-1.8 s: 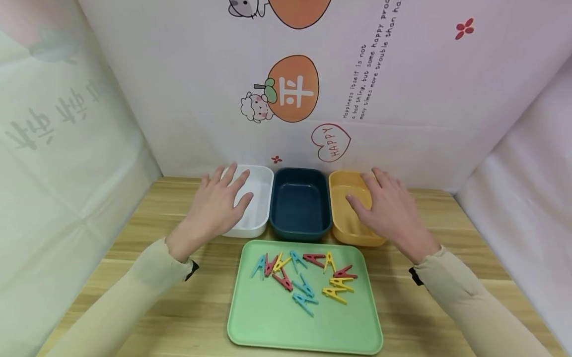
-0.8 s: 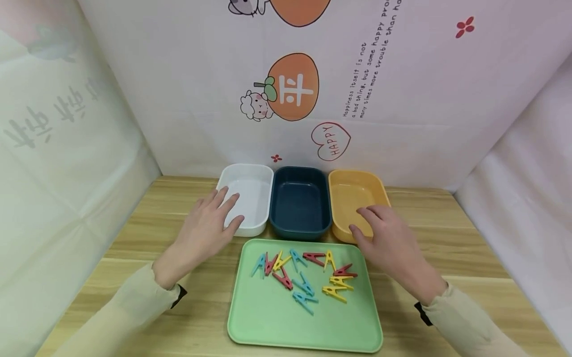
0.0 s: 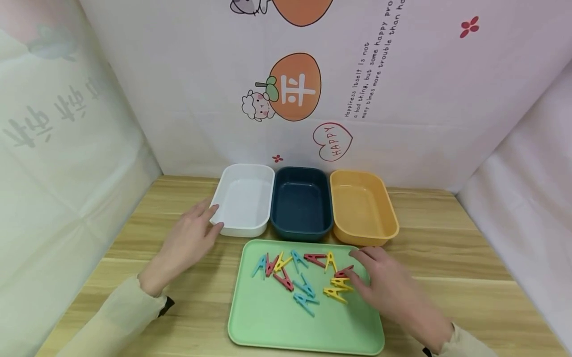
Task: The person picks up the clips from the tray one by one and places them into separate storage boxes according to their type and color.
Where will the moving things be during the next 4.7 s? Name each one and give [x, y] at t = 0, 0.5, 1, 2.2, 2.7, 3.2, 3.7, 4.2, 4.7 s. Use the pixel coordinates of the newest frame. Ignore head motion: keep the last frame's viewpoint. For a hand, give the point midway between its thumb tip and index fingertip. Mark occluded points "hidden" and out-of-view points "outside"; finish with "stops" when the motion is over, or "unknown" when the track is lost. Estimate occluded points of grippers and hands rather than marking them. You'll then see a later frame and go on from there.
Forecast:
right hand: [353, 265] [351, 288] [352, 299] [349, 305] [346, 301] [351, 306] [355, 304] [355, 304] [355, 300]

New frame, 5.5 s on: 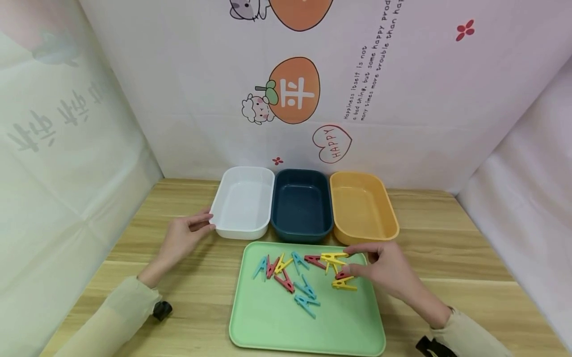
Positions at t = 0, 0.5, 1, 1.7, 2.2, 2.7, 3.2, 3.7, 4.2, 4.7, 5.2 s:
yellow plastic clip: [333, 258] [318, 234] [298, 212] [261, 198] [247, 196] [238, 200] [236, 203] [236, 205] [243, 214] stops
right hand: [349, 261] [332, 237] [311, 215] [274, 198] [258, 196] [249, 199] [247, 202] [246, 205] [252, 199] [281, 220] [311, 254]

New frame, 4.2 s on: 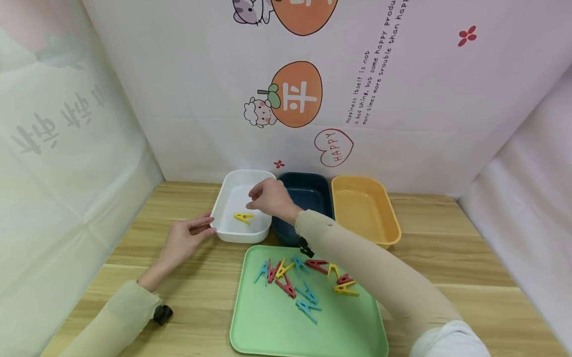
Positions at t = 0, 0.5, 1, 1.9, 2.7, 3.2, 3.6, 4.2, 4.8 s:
light blue plastic clip: [307, 308] [307, 308] [307, 308] [307, 308] [308, 307] [313, 310] [317, 312] [333, 313] [337, 314]
right hand: [253, 202] [282, 223] [313, 258] [330, 295] [317, 318] [325, 319] [330, 318] [345, 319] [350, 320]

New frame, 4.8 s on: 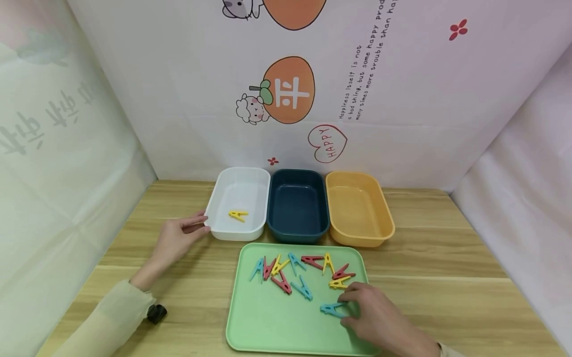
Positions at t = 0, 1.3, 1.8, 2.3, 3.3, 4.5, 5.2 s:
light blue plastic clip: [332, 309] [332, 305] [332, 298] [331, 272] [314, 214] [291, 204] [293, 212]
right hand: [344, 315] [343, 307] [344, 300] [345, 275] [327, 217] [302, 204] [301, 204]

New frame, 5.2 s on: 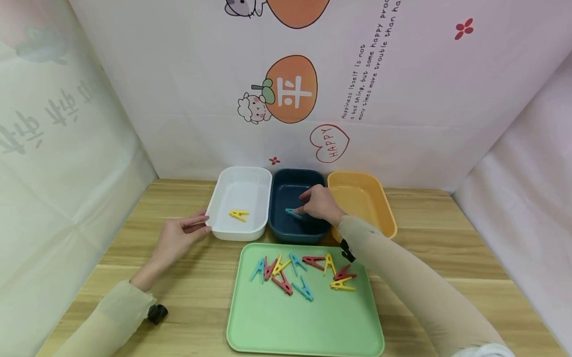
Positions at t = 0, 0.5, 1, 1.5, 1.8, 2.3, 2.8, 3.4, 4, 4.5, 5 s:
right hand: [303, 204] [306, 203] [315, 220] [324, 249] [331, 269] [333, 293] [331, 298] [349, 292] [354, 294] [347, 301] [345, 300]

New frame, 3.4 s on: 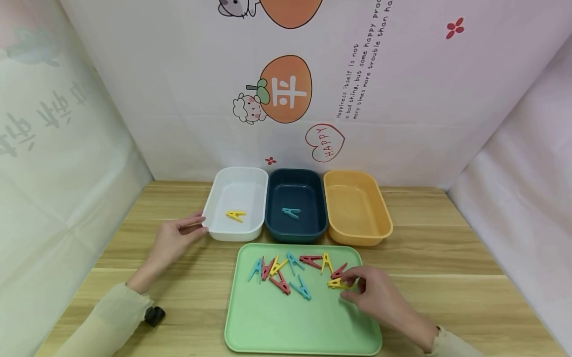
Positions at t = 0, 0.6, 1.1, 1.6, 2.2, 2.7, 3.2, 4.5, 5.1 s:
yellow plastic clip: [339, 284] [340, 283] [332, 291] [332, 292] [331, 296] [334, 295] [334, 293] [332, 288] [324, 266]
right hand: [346, 290] [351, 292] [344, 299] [342, 298] [340, 302] [344, 299] [345, 297] [343, 291] [337, 270]

